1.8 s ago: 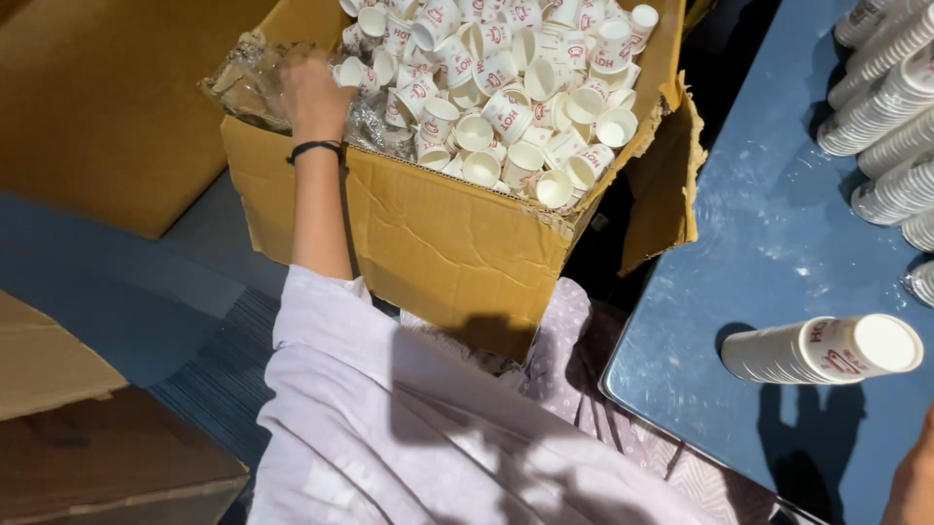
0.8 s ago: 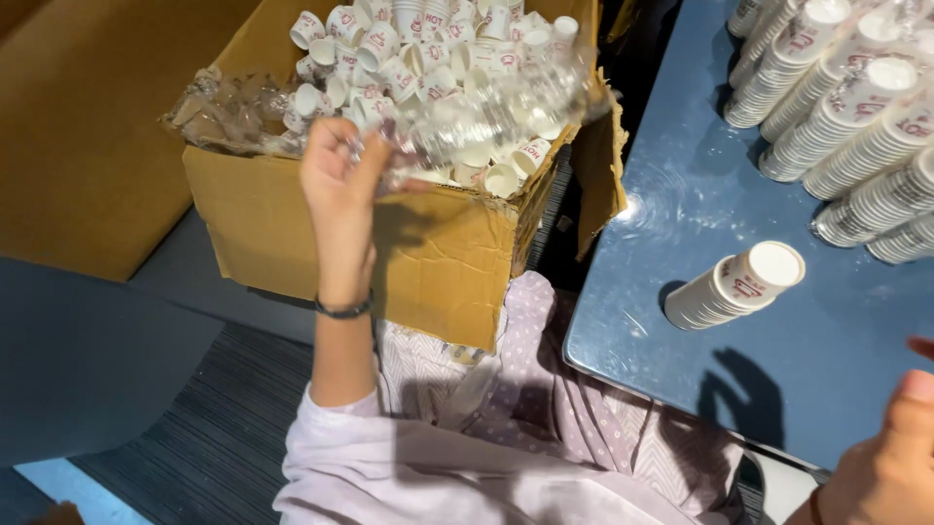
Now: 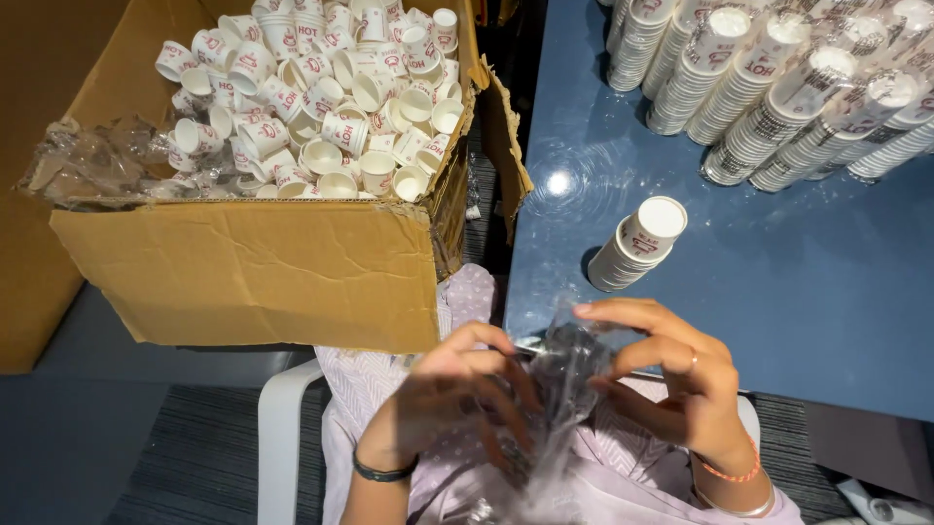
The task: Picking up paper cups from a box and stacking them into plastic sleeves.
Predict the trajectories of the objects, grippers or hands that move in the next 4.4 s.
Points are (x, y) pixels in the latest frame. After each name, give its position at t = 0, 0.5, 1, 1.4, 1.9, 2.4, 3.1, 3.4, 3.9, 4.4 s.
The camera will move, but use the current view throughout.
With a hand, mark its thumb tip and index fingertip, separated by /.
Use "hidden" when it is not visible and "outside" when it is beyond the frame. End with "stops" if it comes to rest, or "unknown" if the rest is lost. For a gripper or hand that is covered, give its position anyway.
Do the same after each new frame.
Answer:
tall stack of white paper cups: (638, 244) (638, 244) (638, 244) (638, 244) (638, 244) (638, 244) (651, 221) (619, 215) (605, 226) (597, 218)
clear plastic sleeve with black print: (562, 401) (594, 411) (670, 403) (812, 273) (696, 167) (685, 215) (654, 215) (619, 214) (606, 225) (597, 218)
left hand: (468, 366)/(499, 355) (571, 358)/(586, 278) (605, 298)/(607, 287) (628, 207)/(634, 191) (610, 234)/(614, 221) (610, 249)/(603, 202) (614, 287)/(608, 242) (599, 274)/(584, 249) (622, 314)/(619, 302) (613, 296)/(622, 287)
right hand: (595, 389)/(615, 373) (608, 351)/(631, 334) (701, 293)/(730, 290) (715, 216)/(752, 199) (684, 239)/(694, 227) (679, 264)/(703, 215) (625, 288)/(646, 239) (639, 274)/(642, 236) (646, 267)/(656, 269) (634, 281)/(644, 274)

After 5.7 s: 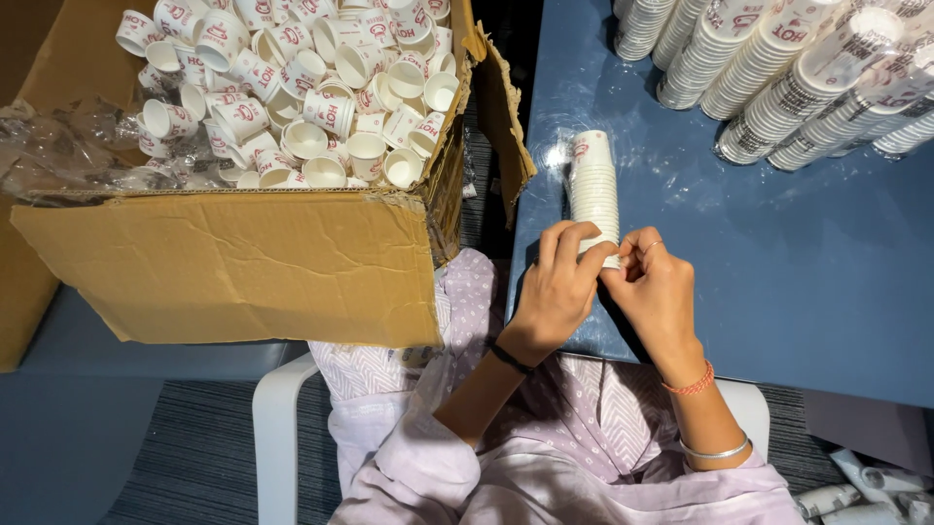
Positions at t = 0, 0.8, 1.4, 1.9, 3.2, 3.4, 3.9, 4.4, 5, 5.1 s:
tall stack of white paper cups: (594, 197) (762, 176) outside (857, 178) stops
clear plastic sleeve with black print: (594, 197) (770, 172) outside (857, 178) stops
small bunch of white paper cups: (328, 111) (328, 111) (328, 111) (328, 111) (357, 123) (369, 124) (562, 315) (573, 327) (569, 307) (589, 314)
left hand: (597, 270)/(611, 247) (629, 291)/(630, 274) (623, 288)/(620, 274) (618, 290)/(615, 277) (386, 154)/(370, 115) (399, 141)/(371, 93) (589, 335)/(559, 281) (583, 340)/(581, 290) (555, 304)/(564, 300) (563, 303)/(582, 296)
right hand: (608, 263)/(623, 253) (709, 246)/(775, 191) (817, 192)/outside (634, 281)/(674, 226) (606, 290)/(630, 251) (604, 291)/(629, 252) (601, 333)/(590, 310) (597, 338)/(595, 294) (593, 342)/(632, 260) (589, 353)/(608, 298)

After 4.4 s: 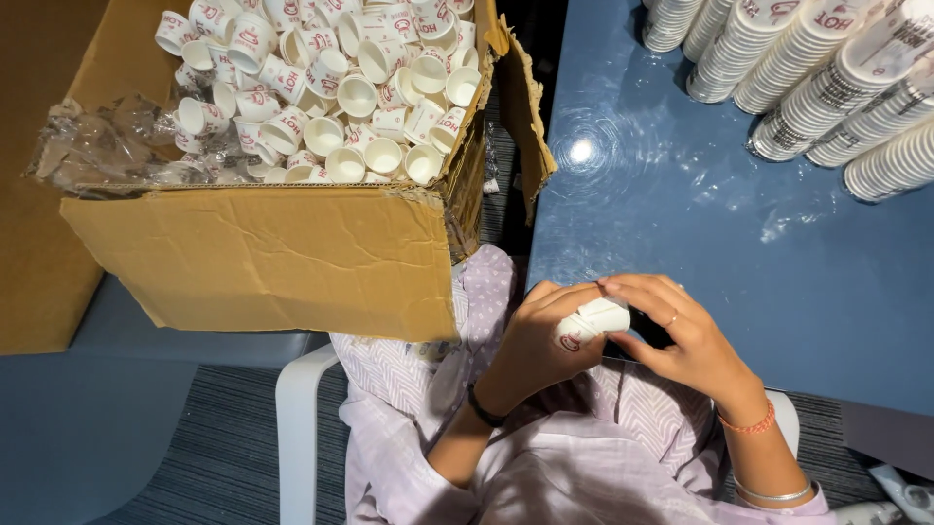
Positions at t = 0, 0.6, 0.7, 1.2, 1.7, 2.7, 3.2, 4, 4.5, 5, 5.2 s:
small bunch of white paper cups: (590, 324) (586, 304) (605, 310) (634, 319) (571, 283) (635, 258) stops
small bunch of white paper cups: hidden hidden hidden hidden hidden hidden (353, 35) (382, 48) (605, 319) (561, 305) (558, 300)
left hand: (600, 337)/(599, 287) (572, 300)/(582, 296) (581, 300)/(600, 293) (603, 321)/(617, 303) (590, 311)/(571, 260) (568, 216)/(534, 165) (386, 62)/outside (370, 47)/(373, 33) (586, 317)/(599, 308) (537, 308)/(549, 288) (545, 304)/(553, 278)
right hand: (614, 336)/(613, 291) (610, 340)/(651, 257) (606, 351)/(626, 294) (621, 352)/(670, 308) (661, 283)/(688, 252) (625, 302)/(657, 243) (625, 298)/(689, 238) (637, 299)/(703, 237) (619, 347)/(646, 326) (678, 295)/(731, 284) (670, 283)/(705, 275)

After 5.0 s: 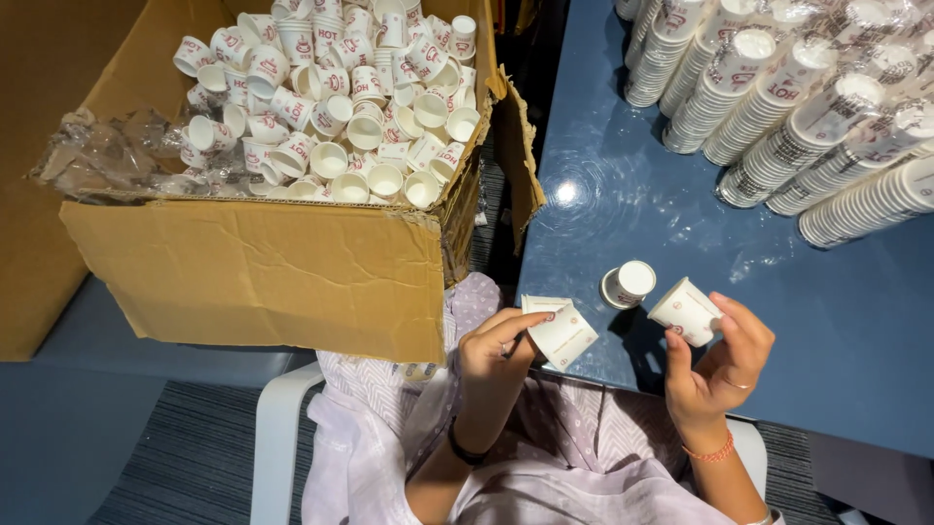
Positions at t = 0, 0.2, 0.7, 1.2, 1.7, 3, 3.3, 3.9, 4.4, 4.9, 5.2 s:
small bunch of white paper cups: (559, 331) (556, 327) (579, 337) (619, 367) (586, 354) (593, 297) (602, 314) (637, 268) (638, 293) hidden hidden
left hand: (536, 333)/(548, 314) (543, 330)/(551, 306) (563, 341)/(581, 326) (602, 368)/(616, 356) (585, 359)/(592, 326) (605, 325)/(591, 255) (613, 335)/(610, 274) (653, 296)/(651, 235) (646, 335)/(639, 245) (390, 135)/(377, 84) (377, 136)/(372, 88)
right hand: (669, 326)/(718, 317) (661, 315)/(695, 308) (612, 361)/(635, 318) (631, 380)/(656, 347) (666, 324)/(696, 315) (642, 312)/(670, 267) (647, 312)/(659, 275) (628, 321)/(651, 276) (630, 331)/(651, 278) (611, 331)/(664, 276) (615, 330)/(666, 277)

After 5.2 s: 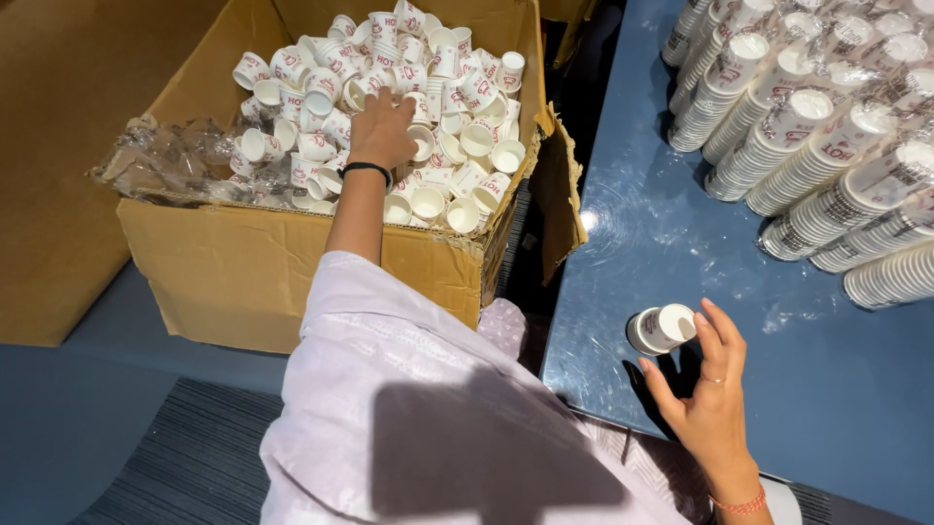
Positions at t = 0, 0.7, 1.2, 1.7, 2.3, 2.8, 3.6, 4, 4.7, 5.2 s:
small bunch of white paper cups: (397, 109) (405, 121) (450, 123) (602, 389) (593, 366) (566, 336) (573, 346) (576, 341) (565, 338) (563, 346)
left hand: (409, 150)/(408, 103) (398, 124)/(418, 107) (437, 144)/(441, 85) (575, 395)/(618, 348) (577, 384)/(576, 344) (544, 320)/(584, 314) (565, 327)/(598, 321) (565, 325)/(598, 317) (549, 326)/(576, 315) (568, 335)/(581, 317)
right hand: (642, 364)/(701, 315) (646, 364)/(700, 313) (662, 367)/(721, 325) (653, 394)/(648, 338) (660, 394)/(674, 350) (684, 334)/(701, 297) (701, 342)/(739, 320) (666, 347)/(692, 312) (594, 410)/(592, 351) (684, 337)/(725, 293)

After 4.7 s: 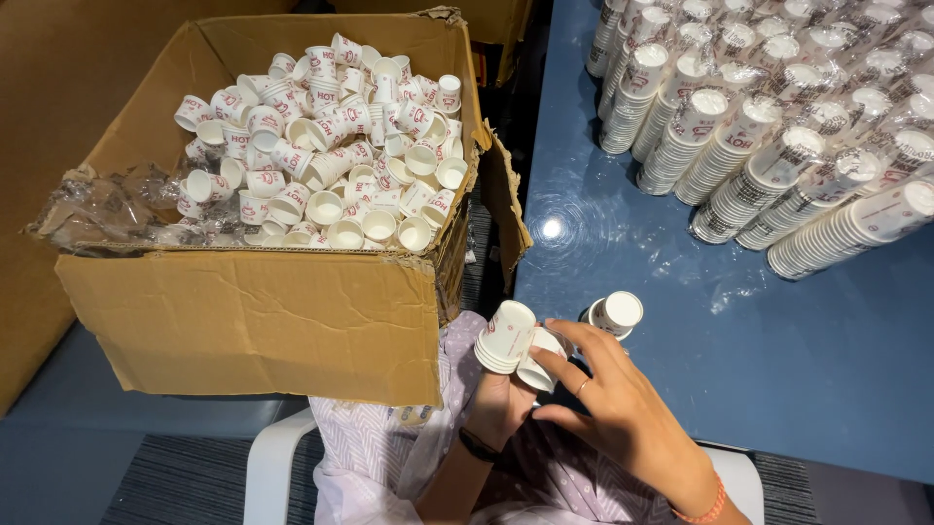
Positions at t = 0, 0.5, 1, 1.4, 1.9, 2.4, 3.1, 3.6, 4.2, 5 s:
small bunch of white paper cups: (518, 344) (520, 352) (534, 374) (542, 369) (539, 370) (538, 367) (543, 368) (534, 364) (569, 348) (623, 304)
left hand: (507, 336)/(531, 322) (523, 342)/(534, 323) (534, 352)/(538, 343) (538, 356)/(538, 347) (537, 353)/(542, 349) (541, 357)/(542, 345) (546, 356)/(546, 343) (541, 359)/(545, 339) (548, 354)/(544, 339) (541, 337)/(548, 328)
right hand: (545, 407)/(535, 351) (619, 328)/(646, 284) (548, 403)/(554, 333) (587, 370)/(614, 322) (616, 328)/(640, 275) (590, 373)/(618, 334) (562, 405)/(570, 340) (634, 321)/(659, 284) (585, 385)/(590, 360) (697, 322)/(681, 284)

